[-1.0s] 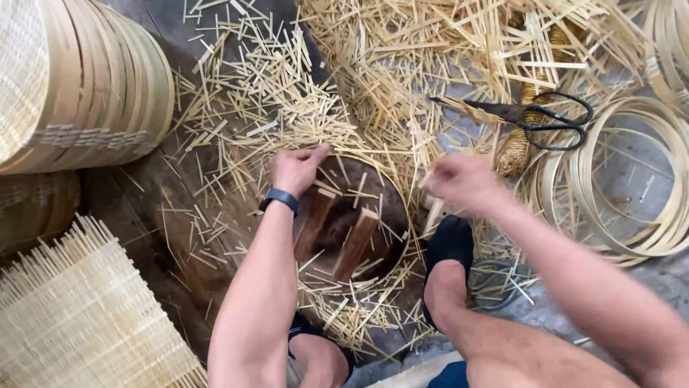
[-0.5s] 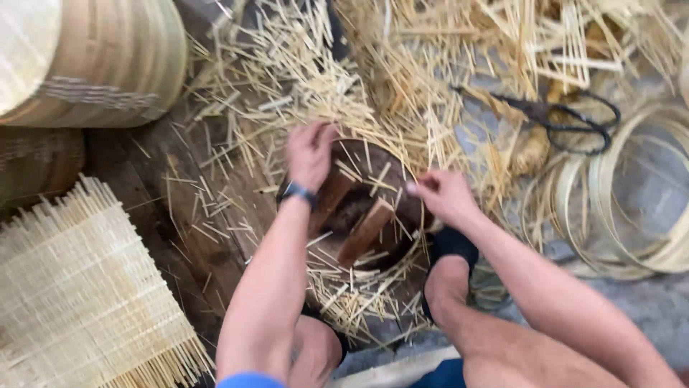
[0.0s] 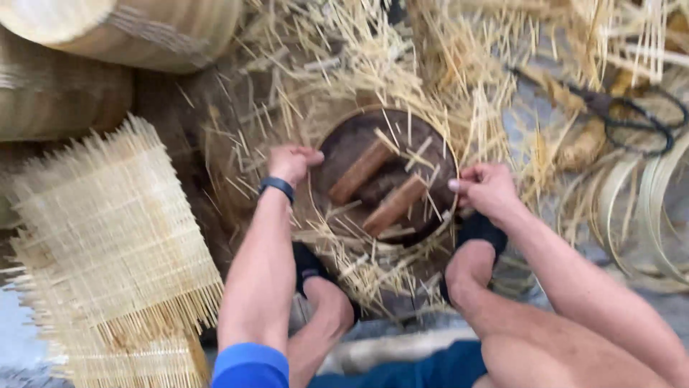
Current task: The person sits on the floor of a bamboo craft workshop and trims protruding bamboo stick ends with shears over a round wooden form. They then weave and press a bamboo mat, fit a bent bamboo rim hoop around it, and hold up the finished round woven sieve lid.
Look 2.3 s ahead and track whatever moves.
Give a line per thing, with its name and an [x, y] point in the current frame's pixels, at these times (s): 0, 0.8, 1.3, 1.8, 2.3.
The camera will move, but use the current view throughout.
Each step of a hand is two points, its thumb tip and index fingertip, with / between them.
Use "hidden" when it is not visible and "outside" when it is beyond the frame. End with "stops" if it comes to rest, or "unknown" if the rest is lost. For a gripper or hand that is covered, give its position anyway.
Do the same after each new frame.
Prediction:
round wooden form with two handles and woven bamboo lid: [383, 178] [382, 159] [383, 171] [370, 140] [409, 167]
left hand: [321, 161]/[313, 156] [355, 223]/[350, 226] [329, 197]/[312, 200] [332, 190]/[300, 165] [365, 192]/[351, 152]
right hand: [453, 187]/[458, 184] [450, 180]/[455, 179] [433, 172]/[444, 154] [392, 155]/[398, 137] [426, 190]/[416, 169]

